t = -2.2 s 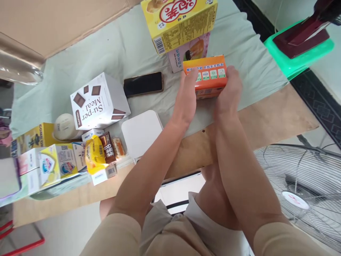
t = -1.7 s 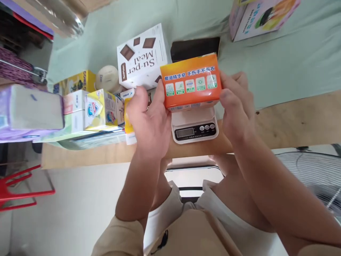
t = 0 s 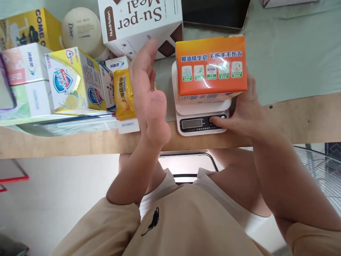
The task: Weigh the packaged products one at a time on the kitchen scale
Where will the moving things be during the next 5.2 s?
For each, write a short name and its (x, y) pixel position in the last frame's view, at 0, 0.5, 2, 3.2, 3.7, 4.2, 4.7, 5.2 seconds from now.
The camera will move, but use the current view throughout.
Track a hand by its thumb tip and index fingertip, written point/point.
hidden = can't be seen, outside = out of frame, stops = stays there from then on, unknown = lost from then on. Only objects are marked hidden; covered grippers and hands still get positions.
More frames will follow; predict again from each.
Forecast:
orange soap pack: (212, 68) (212, 68) (211, 70) (209, 76) (209, 76) (209, 79) (37, 172) (66, 158)
left hand: (164, 86)/(171, 47) (168, 90)/(177, 54) (184, 87)/(189, 59) (167, 90)/(170, 62) unknown
right hand: (208, 122)/(230, 68) (252, 104)/(266, 54) unknown

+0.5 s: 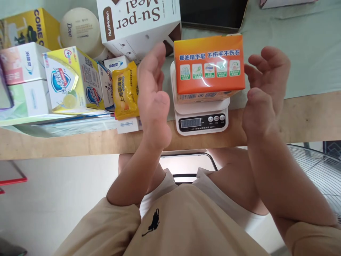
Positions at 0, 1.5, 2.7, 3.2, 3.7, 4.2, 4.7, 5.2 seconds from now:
orange soap pack: (209, 67) (208, 67) (207, 74) (207, 74) (207, 76) (45, 156) (71, 154) (46, 158)
left hand: (165, 86)/(174, 51) (182, 84)/(186, 57) (164, 87)/(168, 60) unknown

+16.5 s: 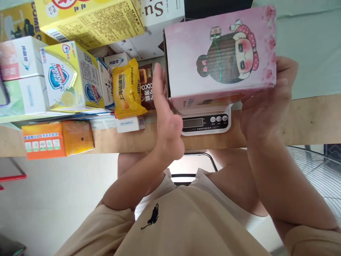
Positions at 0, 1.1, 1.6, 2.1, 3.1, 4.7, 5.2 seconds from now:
pink cartoon girl box: (221, 58) (250, 60) (250, 60) (250, 60) (228, 94) outside hidden
left hand: (170, 119)/(162, 62) (187, 98)/(191, 68) (183, 100)/(189, 66) (187, 110)/(200, 69) (172, 156)/(182, 100) (287, 198)/(315, 145) (285, 197)/(310, 146)

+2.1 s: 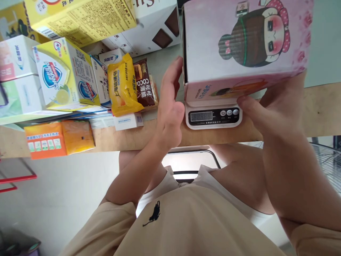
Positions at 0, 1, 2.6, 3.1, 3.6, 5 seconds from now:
pink cartoon girl box: (246, 46) (223, 84) outside hidden hidden hidden
yellow soap packet: (124, 85) (124, 85) (124, 85) (124, 85) (124, 85) (121, 76)
left hand: (179, 102)/(193, 59) (167, 150)/(175, 93) (289, 192)/(319, 135) (286, 191)/(314, 136) (223, 162)/(225, 112) (91, 176)/(113, 155)
right hand: (237, 99)/(270, 41) (229, 125)/(248, 76) outside unknown

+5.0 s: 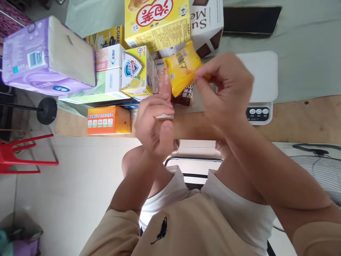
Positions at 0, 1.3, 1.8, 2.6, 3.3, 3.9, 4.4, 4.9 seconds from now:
yellow soap packet: (183, 68) (259, 73) (258, 74) (340, 88) outside outside stops
brown cocoa snack packet: (184, 95) (184, 95) (184, 95) (184, 95) (184, 95) (184, 95) (190, 83) (228, 78)
left hand: (170, 123)/(177, 117) (231, 106)/(232, 97) (232, 105)/(230, 98) (236, 108)/(235, 105) (233, 115)/(239, 106) (228, 105)/(221, 103) (190, 99)/(189, 75) (221, 95)/(228, 67)
right hand: (200, 77)/(194, 81) (298, 88)/(292, 77) (261, 93)/(272, 78) outside (305, 121)/(322, 109) (240, 108)/(237, 94) (212, 105)/(211, 95) (239, 99)/(244, 75)

